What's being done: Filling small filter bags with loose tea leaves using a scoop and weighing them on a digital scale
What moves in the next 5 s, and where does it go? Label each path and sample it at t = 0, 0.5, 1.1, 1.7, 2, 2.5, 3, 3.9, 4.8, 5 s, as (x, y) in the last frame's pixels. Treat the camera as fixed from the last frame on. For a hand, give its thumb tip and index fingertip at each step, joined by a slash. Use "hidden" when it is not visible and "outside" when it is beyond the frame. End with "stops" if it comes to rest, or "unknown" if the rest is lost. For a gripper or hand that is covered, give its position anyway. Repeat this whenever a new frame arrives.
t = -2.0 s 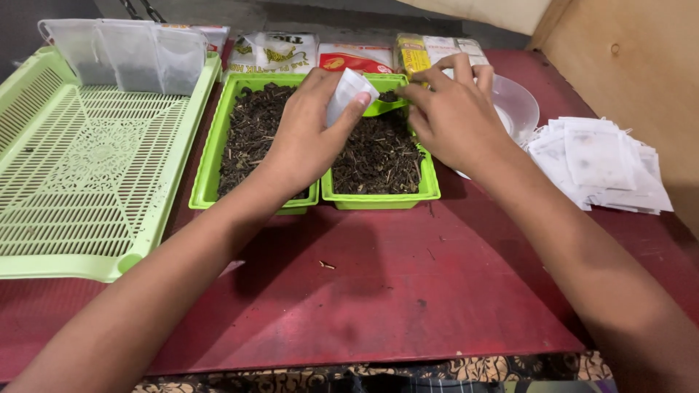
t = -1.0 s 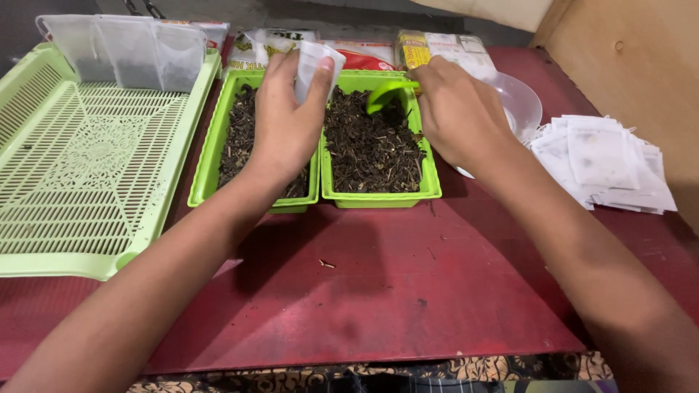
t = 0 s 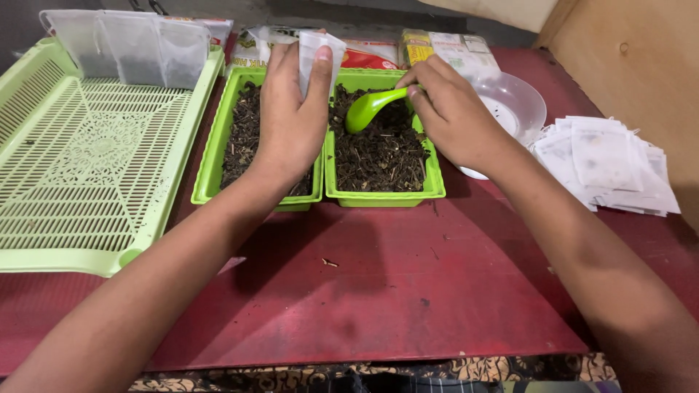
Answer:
green plastic scoop: (378, 103) (367, 102) (364, 98) (371, 106) (365, 133) (356, 128) (374, 98) (386, 145) (384, 137) (384, 137)
left hand: (322, 50)/(333, 61) (321, 51)/(331, 57) (321, 51)/(334, 60) (320, 50)/(332, 53) (315, 47)/(327, 50) (316, 48)/(326, 52) (316, 50)/(325, 53) (317, 48)/(329, 61) (320, 50)/(331, 42) (319, 50)/(333, 52)
right hand: (413, 90)/(401, 90) (401, 95)/(389, 92) (397, 95)/(386, 87) (408, 82)/(392, 81) (397, 104)/(381, 111) (389, 107)/(374, 112) (416, 83)/(397, 84) (396, 122)/(392, 121) (395, 134)/(405, 130) (395, 135)/(407, 129)

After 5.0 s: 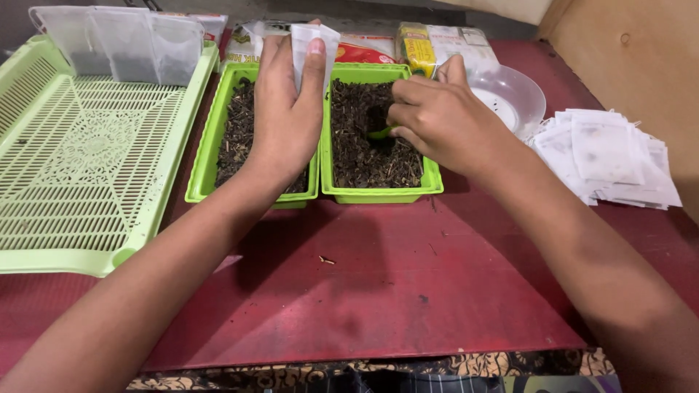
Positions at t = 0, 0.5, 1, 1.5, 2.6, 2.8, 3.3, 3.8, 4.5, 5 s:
white drawstring filter bag: (311, 58) (314, 59) (329, 67) (344, 85) (343, 94) (344, 98) (342, 100) (345, 99) (358, 117) (367, 131)
green plastic scoop: (382, 132) (391, 126) (401, 120) (399, 112) (406, 116) (403, 115) (419, 95) (445, 73) (441, 75) (452, 80)
left hand: (314, 43)/(328, 45) (314, 45)/(330, 39) (331, 54)/(344, 67) (346, 66)/(358, 69) (363, 77)/(352, 69) (359, 73)/(342, 67) (359, 75)/(339, 71) (358, 74)/(351, 75) (376, 93)/(374, 100) (395, 132)/(378, 109)
right hand: (393, 130)/(405, 124) (397, 130)/(407, 122) (406, 108)/(409, 101) (412, 102)/(413, 88) (416, 103)/(425, 66) (412, 105)/(426, 64) (439, 81)/(457, 39) (471, 55)/(483, 26) (469, 59)/(480, 28) (486, 57)/(489, 14)

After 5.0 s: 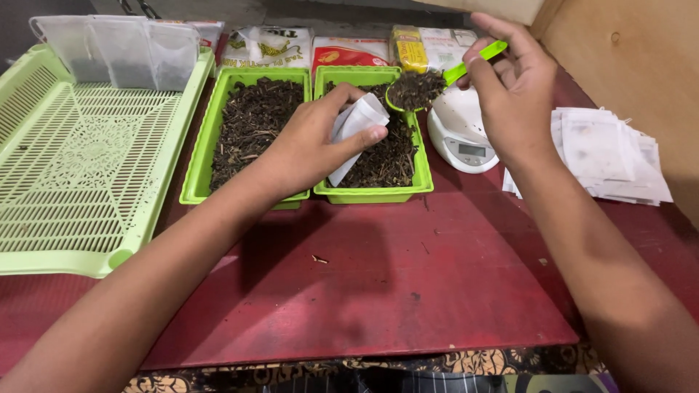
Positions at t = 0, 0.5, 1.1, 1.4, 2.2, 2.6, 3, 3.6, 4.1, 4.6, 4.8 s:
white drawstring filter bag: (356, 133) (358, 140) (363, 140) (365, 137) (370, 130) (367, 131) (364, 130) (362, 118) (388, 120) (388, 118) (386, 129)
green plastic scoop: (439, 82) (426, 95) (418, 91) (418, 87) (402, 87) (407, 71) (415, 75) hidden hidden hidden hidden
left hand: (382, 133)/(367, 111) (388, 143)/(373, 122) (388, 150)/(373, 116) (387, 143)/(377, 113) (373, 112)/(379, 102) (366, 111)/(372, 114) (363, 107)/(364, 110) (363, 97)/(365, 86) (373, 107)/(369, 100) (378, 112)/(371, 106) (378, 114)/(369, 109)
right hand: (470, 58)/(473, 17) (454, 66)/(454, 27) (436, 67)/(438, 33) (437, 64)/(439, 34) (422, 72)/(427, 59) (448, 52)/(455, 44) (441, 64)/(441, 62) (406, 104)/(400, 87) (407, 92)/(420, 98) (408, 93)/(416, 99) (401, 100)/(410, 99)

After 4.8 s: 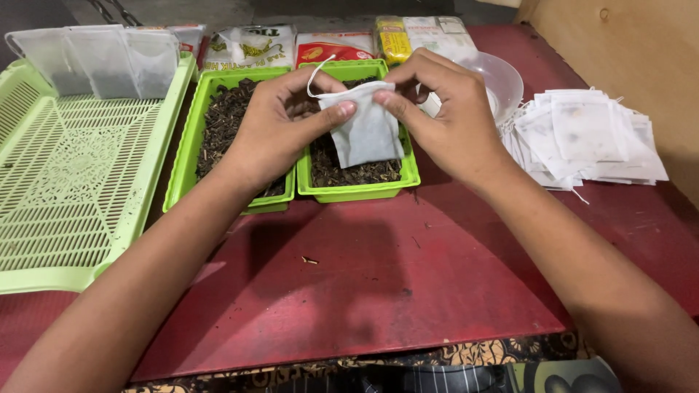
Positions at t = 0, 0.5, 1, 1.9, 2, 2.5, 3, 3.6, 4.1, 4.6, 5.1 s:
white drawstring filter bag: (363, 123) (367, 117) (359, 104) (358, 126) (357, 123) (361, 120) (374, 122) (469, 40) (502, 52) (473, 85) (465, 83)
left hand: (353, 109)/(345, 104) (361, 124)/(367, 108) (355, 111)/(359, 86) (357, 121)/(346, 111) (356, 117)/(350, 108) (355, 108)/(346, 104) (357, 111)/(355, 110) (455, 49)/(440, 42) (491, 46)/(477, 47) (462, 80)/(460, 63) (457, 83)/(445, 62)
right hand: (375, 93)/(385, 91) (384, 79)/(385, 87) (374, 91)/(398, 98) (366, 102)/(373, 103) (367, 98)/(371, 100) (398, 110)/(416, 62) (407, 120)/(395, 108) (505, 53)/(501, 31) (536, 60)/(526, 57) (500, 78)/(507, 105) (498, 83)/(487, 100)

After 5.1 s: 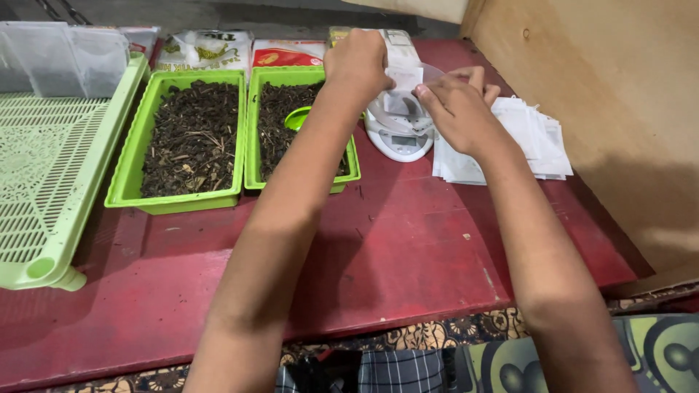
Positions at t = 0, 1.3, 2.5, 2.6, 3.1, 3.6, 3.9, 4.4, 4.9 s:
left hand: (393, 88)/(381, 70) (355, 72)/(357, 69) (337, 68)/(337, 79) (335, 67)/(336, 80) (327, 59)/(329, 70) (330, 55)/(332, 61) (333, 53)/(336, 51) (331, 51)/(342, 53) (355, 54)/(352, 61)
right hand: (421, 88)/(417, 104) (446, 62)/(450, 75) (455, 69)/(453, 84) (456, 68)/(454, 85) (461, 72)/(458, 89) (471, 67)/(467, 84) (472, 62)/(482, 80) (482, 58)/(498, 66) (484, 63)/(476, 75)

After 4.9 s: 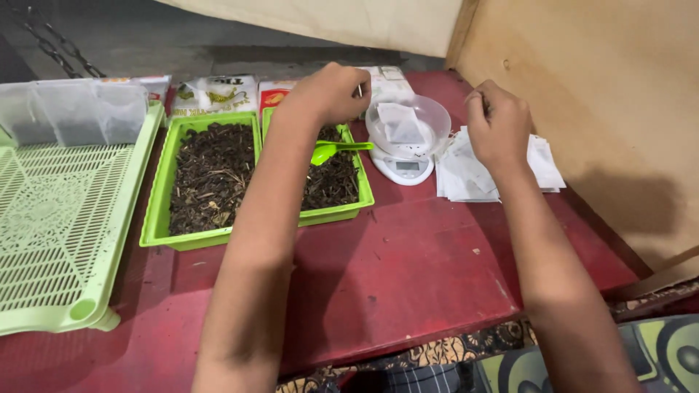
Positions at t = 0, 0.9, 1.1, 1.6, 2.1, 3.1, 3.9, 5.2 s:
white drawstring filter bag: (401, 123) (401, 123) (401, 123) (408, 114) (408, 121) (418, 110) (434, 99) (97, 108)
left hand: (362, 94)/(359, 100) (360, 73)/(330, 77) (367, 76)/(334, 65) (401, 105)/(399, 103) (399, 113)/(396, 111) (412, 109)/(416, 102) (432, 88)/(416, 94) (67, 90)/(59, 97)
right hand: (478, 96)/(471, 106) (462, 96)/(459, 110) (466, 94)/(466, 102) (439, 112)/(424, 123) (432, 114)/(435, 140) (434, 111)/(444, 111) (453, 89)/(452, 87) (114, 85)/(128, 91)

